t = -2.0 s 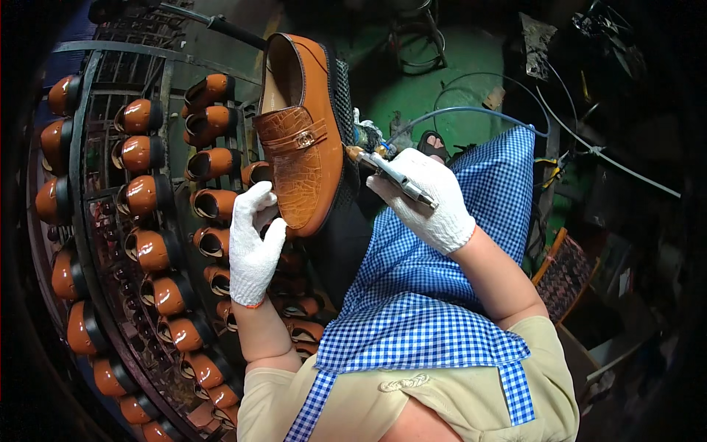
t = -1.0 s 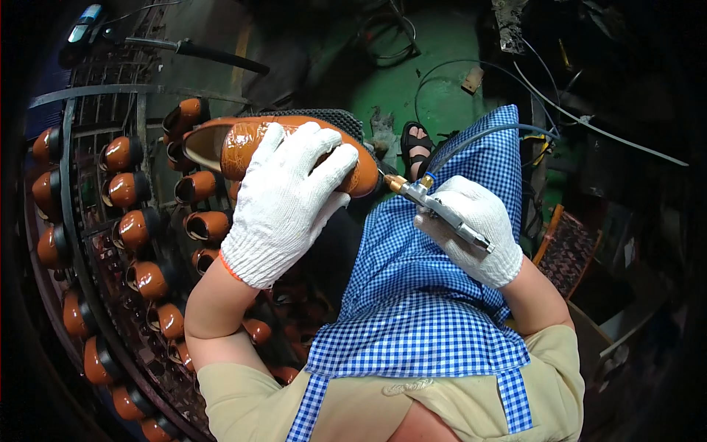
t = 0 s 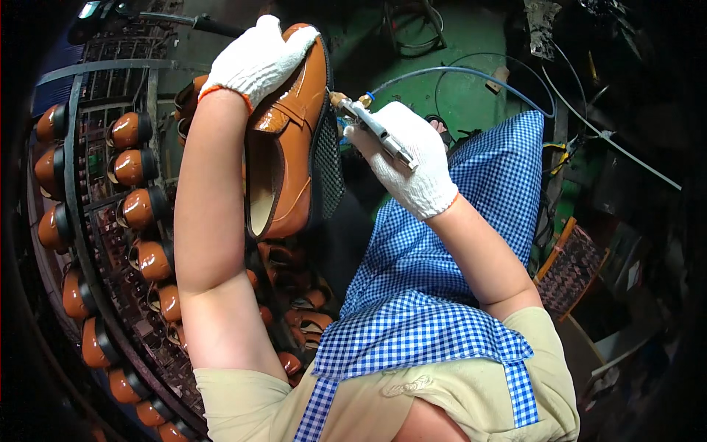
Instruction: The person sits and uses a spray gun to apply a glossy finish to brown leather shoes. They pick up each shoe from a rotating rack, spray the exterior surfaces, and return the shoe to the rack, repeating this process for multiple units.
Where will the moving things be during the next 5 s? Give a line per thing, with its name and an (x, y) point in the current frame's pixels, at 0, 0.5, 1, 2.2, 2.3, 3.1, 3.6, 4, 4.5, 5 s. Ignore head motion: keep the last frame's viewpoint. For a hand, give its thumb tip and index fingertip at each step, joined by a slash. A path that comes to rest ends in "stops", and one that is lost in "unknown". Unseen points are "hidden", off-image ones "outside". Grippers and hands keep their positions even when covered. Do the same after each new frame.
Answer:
brown leather loafer: (287, 133) (281, 132) (280, 126) (268, 145) (270, 160) (290, 188) (292, 188) (250, 205) (296, 315) (278, 302)
brown leather loafer: hidden hidden hidden hidden hidden hidden hidden hidden (256, 352) (273, 338)
metal spray gun with hose: (373, 128) (356, 186) (399, 167) (387, 145) (385, 151) (386, 142) (402, 135) (421, 117) (423, 86) (416, 73)
black mesh swivel shoe stand: (327, 160) (321, 130) (323, 150) (312, 138) stops
left hand: (311, 32)/(269, 34) (310, 20)/(263, 40) (276, 31)/(256, 31) (256, 105)/(263, 101) (262, 131)/(264, 127) (287, 169)/(302, 155) (283, 130)/(290, 125) (228, 231)/(236, 210) (322, 330)/(311, 332) (292, 309)/(284, 308)
right hand: (348, 138)/(363, 133) (333, 196)/(339, 173) (387, 181)/(389, 163) (387, 155)/(392, 142) (389, 165)/(390, 149) (361, 167)/(365, 149) (378, 148)/(382, 134) (403, 130)/(399, 116) (403, 94)/(404, 89) (405, 82)/(405, 78)

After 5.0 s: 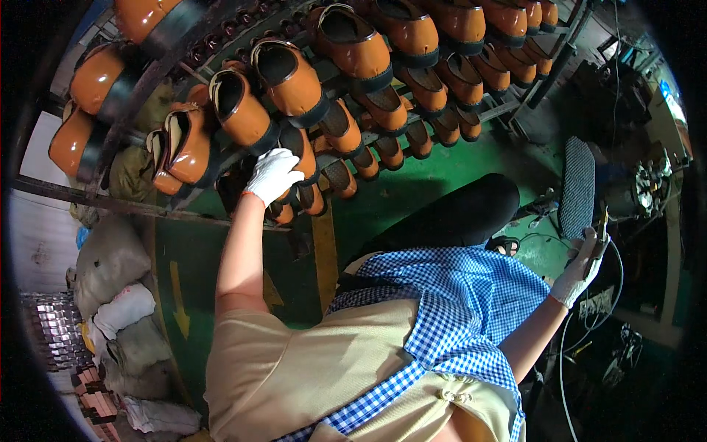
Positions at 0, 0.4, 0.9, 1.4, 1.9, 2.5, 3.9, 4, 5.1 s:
brown leather loafer: (268, 177) (271, 178) (319, 220) (618, 170) (628, 211) (628, 223) (619, 231) stops
metal spray gun with hose: (597, 241) (610, 243) (599, 250) (567, 231) (592, 223) (537, 249) (546, 300) (545, 301) (608, 273)
black mesh swivel shoe stand: (578, 188) (578, 188) (578, 188) (578, 188) (578, 188) (578, 188) (585, 225) (585, 226) (573, 213)
left hand: (301, 176)/(295, 164) (286, 191)/(270, 184) (286, 271)/(271, 241) (548, 191)/(555, 175) (531, 204)/(554, 198) (546, 247)/(565, 236) (559, 234)/(577, 253) (559, 236)/(576, 252) (637, 225)/(638, 203)
right hand: (592, 235)/(587, 230) (606, 234)/(601, 232) (594, 240)/(595, 239) (561, 217)/(564, 227) (582, 214)/(582, 215) (529, 247)/(539, 250) (540, 292)/(542, 293) (539, 294)/(542, 295) (607, 263)/(603, 265)

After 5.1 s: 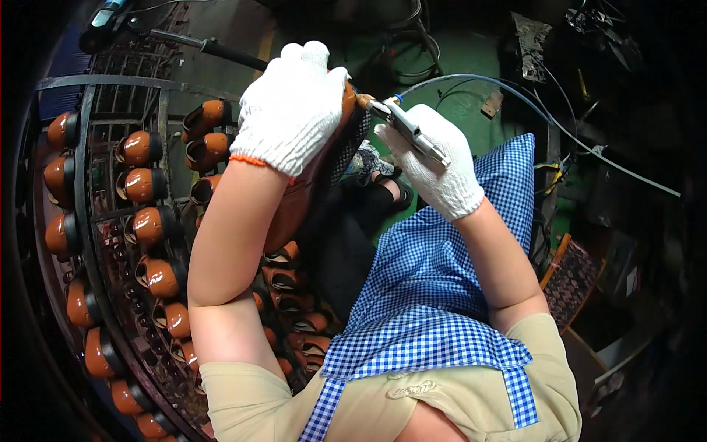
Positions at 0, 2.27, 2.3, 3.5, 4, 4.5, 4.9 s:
brown leather loafer: (304, 171) (321, 162) (320, 158) (325, 181) (322, 182) (317, 180) (314, 178)
metal spray gun with hose: (403, 126) (462, 210) (462, 202) (409, 155) (413, 198) (398, 254) (402, 282)
black mesh swivel shoe stand: (345, 149) hidden hidden (365, 142) stops
left hand: (337, 72)/(314, 66) (370, 189)/(373, 133) (371, 180)/(370, 125) (338, 76)/(301, 75) (338, 80)/(302, 72) (336, 74)/(297, 66) (335, 74)/(298, 66)
right hand: (380, 136)/(390, 133) (441, 219)/(449, 208) (440, 211)/(448, 200) (386, 163)/(394, 155) (390, 209)/(400, 195) (384, 257)/(390, 247) (395, 284)/(403, 272)

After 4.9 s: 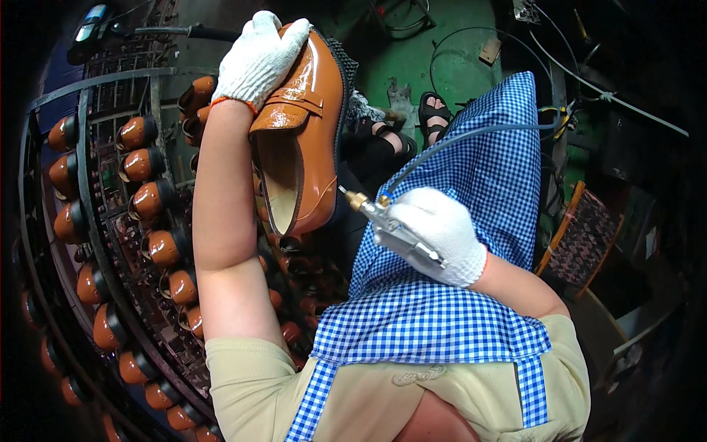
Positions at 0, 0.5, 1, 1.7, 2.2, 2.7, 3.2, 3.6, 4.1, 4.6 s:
brown leather loafer: (298, 130) (306, 125) (299, 130) (292, 138) (300, 133) (306, 132) (302, 134) (303, 137) (270, 174) (278, 175)
metal spray gun with hose: (392, 227) (399, 86) (414, 113) (406, 84) (418, 121) (394, 112) (388, 115) (403, 93) (378, 143) (371, 140)
black mesh swivel shoe stand: (342, 83) (346, 79) (292, 109) (299, 102) stops
left hand: (305, 26)/(271, 28) (311, 30)/(273, 34) (278, 78)/(286, 66) (281, 177)/(299, 119) (282, 146)/(300, 95) (278, 152)/(297, 102) (277, 157)/(298, 107) (273, 159)/(294, 111) (244, 194)/(259, 149) (262, 192)/(270, 150)
right hand: (385, 230)/(390, 215) (363, 90)/(362, 91) (377, 103)/(373, 108) (371, 85)/(371, 80) (399, 133)/(402, 117) (377, 130)/(380, 107) (369, 129)/(374, 107) (381, 107)/(386, 89) (368, 153)/(369, 136) (359, 161)/(357, 137)

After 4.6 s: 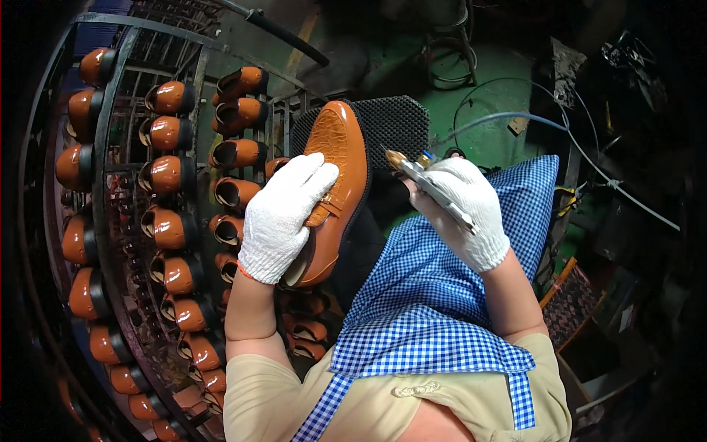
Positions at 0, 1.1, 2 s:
metal spray gun with hose: (430, 189) (415, 169) (447, 174)
left hand: (306, 205)/(330, 168) (313, 209)/(336, 170) (295, 207)/(312, 169)
right hand: (412, 203)/(419, 182) (393, 181)/(408, 169) (428, 170)/(434, 162)

